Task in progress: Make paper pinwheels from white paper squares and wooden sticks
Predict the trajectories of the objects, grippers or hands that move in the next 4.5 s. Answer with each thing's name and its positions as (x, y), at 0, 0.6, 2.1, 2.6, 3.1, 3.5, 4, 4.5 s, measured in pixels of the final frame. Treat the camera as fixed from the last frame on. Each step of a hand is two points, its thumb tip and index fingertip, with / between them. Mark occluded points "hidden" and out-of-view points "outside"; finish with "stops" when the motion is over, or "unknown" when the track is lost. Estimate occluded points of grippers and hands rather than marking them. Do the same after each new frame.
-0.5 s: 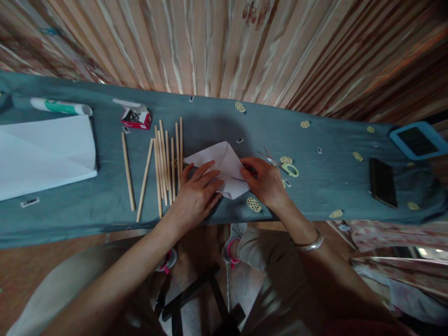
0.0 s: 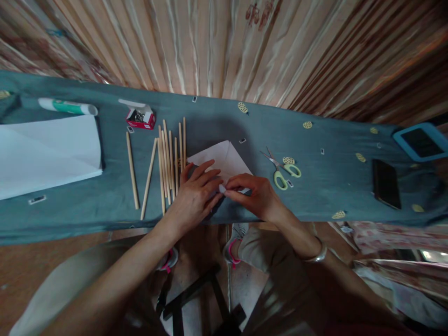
white paper pinwheel: (220, 170) (219, 169) (219, 168) (219, 167) (220, 167) (222, 169) (225, 171) (228, 175)
left hand: (221, 192)/(223, 183) (216, 189)/(222, 180) (216, 191)/(222, 185) (215, 191)/(222, 187) (218, 192)/(223, 188) (218, 193)/(223, 188) (218, 193)/(223, 188) (212, 194)/(221, 189)
right hand: (225, 193)/(225, 194) (226, 182)/(223, 180) (228, 185)/(218, 178) (225, 184)/(219, 180) (234, 181)/(219, 175) (247, 170)/(240, 160) (244, 173)/(240, 163) (244, 182)/(246, 163)

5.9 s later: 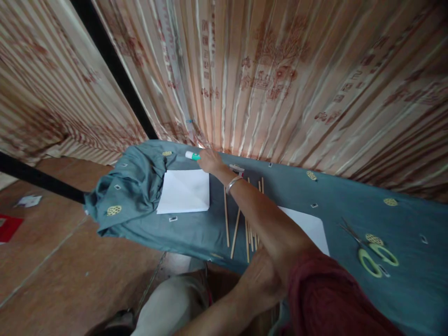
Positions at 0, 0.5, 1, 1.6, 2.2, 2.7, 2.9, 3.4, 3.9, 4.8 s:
green and white glue stick: (197, 158) (323, 281) (360, 305) (375, 247) (324, 231) (315, 231) (314, 230) (318, 231) (319, 228) (321, 227)
white glue stick cap: (189, 155) (299, 274) (349, 324) (323, 298) (300, 276) stops
left hand: (293, 270)/(305, 253) (291, 278)/(286, 258) outside (319, 309)/(321, 301) (292, 282)/(296, 271) (295, 285)/(299, 273) stops
right hand: (193, 154)/(197, 157) (322, 287)/(304, 269) (350, 314)/(335, 306) (361, 246)/(351, 243) (310, 237)/(309, 229) (303, 236)/(304, 234) (303, 236)/(305, 235) (307, 237)/(308, 234) (306, 234)/(309, 232) (309, 231)/(309, 226)

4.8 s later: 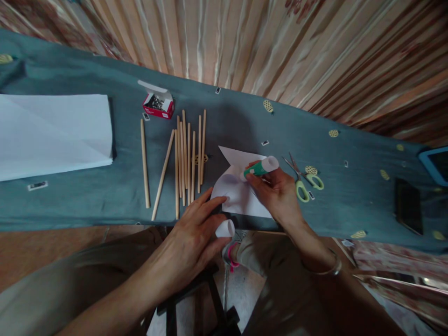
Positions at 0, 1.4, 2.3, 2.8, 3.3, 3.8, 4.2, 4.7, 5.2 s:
green and white glue stick: (260, 168) (256, 173) (266, 167) (264, 167) (252, 169) (273, 165) (289, 163) (252, 202) (227, 210)
white glue stick cap: (225, 229) (227, 225) (228, 225) (229, 226) (229, 225) (229, 223) (224, 222) (216, 218) (197, 224)
left hand: (225, 236)/(229, 223) (230, 234)/(232, 220) (232, 235)/(234, 221) (233, 236)/(235, 222) (232, 235)/(233, 222) (233, 233)/(235, 219) (226, 233)/(233, 217) (220, 242)/(224, 224) (196, 249)/(204, 232)
right hand: (248, 175)/(250, 169) (246, 184)/(249, 178) (256, 171)/(259, 171) (250, 172)/(254, 169) (240, 179)/(244, 175) (266, 166)/(263, 166) (284, 168)/(275, 166) (245, 241)/(244, 208) (198, 250)/(203, 227)

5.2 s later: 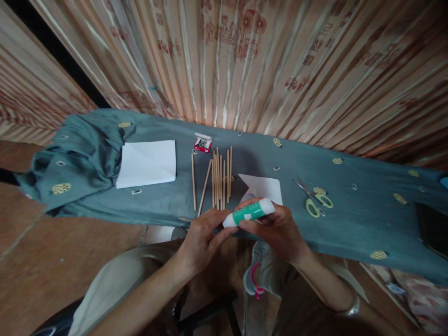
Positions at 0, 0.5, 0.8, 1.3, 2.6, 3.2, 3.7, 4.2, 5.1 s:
green and white glue stick: (251, 212) (206, 153) (198, 153) (187, 153) stops
white glue stick cap: (230, 221) (192, 162) (191, 154) (189, 142) stops
left hand: (235, 228)/(238, 221) (204, 194)/(178, 165) (189, 188)/(169, 165) (222, 214)/(231, 202) (250, 211)/(259, 204) (252, 211)/(259, 204) (253, 211)/(259, 205) (254, 212)/(264, 206) (253, 213)/(264, 207)
right hand: (239, 224)/(241, 212) (190, 162)/(187, 153) (169, 154)/(168, 160) (254, 181)/(248, 176) (269, 214)/(266, 211) (269, 213)/(263, 209) (270, 211)/(263, 209) (269, 211)/(263, 210) (270, 211)/(263, 213)

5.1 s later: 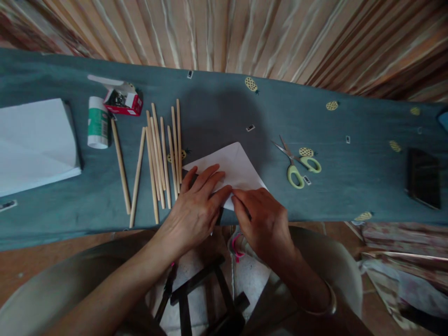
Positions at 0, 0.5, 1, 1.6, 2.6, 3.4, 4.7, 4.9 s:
white paper pinwheel: (225, 180) (225, 180) (228, 180) (228, 183) (216, 200) (205, 205) (210, 196) (209, 196)
left hand: (216, 202)/(231, 191) (216, 201)/(233, 190) (217, 199)/(232, 191) (214, 193)/(230, 181) (201, 218)/(205, 197) (178, 213)/(189, 193) (203, 216)/(212, 204) (205, 217)/(212, 205)
right hand: (237, 199)/(230, 199) (242, 194)/(225, 187) (254, 177)/(250, 159) (253, 175)/(252, 157) (254, 218)/(238, 195) (238, 229)/(228, 228) (220, 198)/(224, 205) (218, 198)/(222, 205)

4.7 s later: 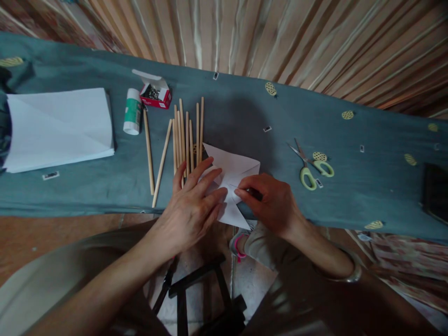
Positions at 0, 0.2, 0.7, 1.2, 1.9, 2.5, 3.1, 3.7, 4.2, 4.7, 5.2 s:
white paper pinwheel: (229, 184) (228, 184) (229, 185) (228, 185) (229, 184) (230, 184) (230, 184) (231, 181) (230, 181) (228, 190) (240, 170)
left hand: (220, 202)/(228, 194) (222, 203)/(227, 195) (222, 203)/(228, 195) (222, 203)/(227, 195) (226, 204)/(231, 191) (217, 198)/(225, 185) (226, 201)/(231, 189) (231, 199)/(233, 191) (228, 194)/(232, 189) (224, 187)/(229, 175) (212, 188)/(219, 173)
right hand: (237, 188)/(238, 196) (235, 189)/(237, 196) (235, 189)/(239, 194) (234, 189)/(238, 193) (234, 190)/(238, 191) (236, 189)/(238, 189) (235, 189)/(237, 190) (245, 175)/(244, 175) (241, 160)/(242, 151) (236, 164)/(238, 163) (268, 165)/(270, 162)

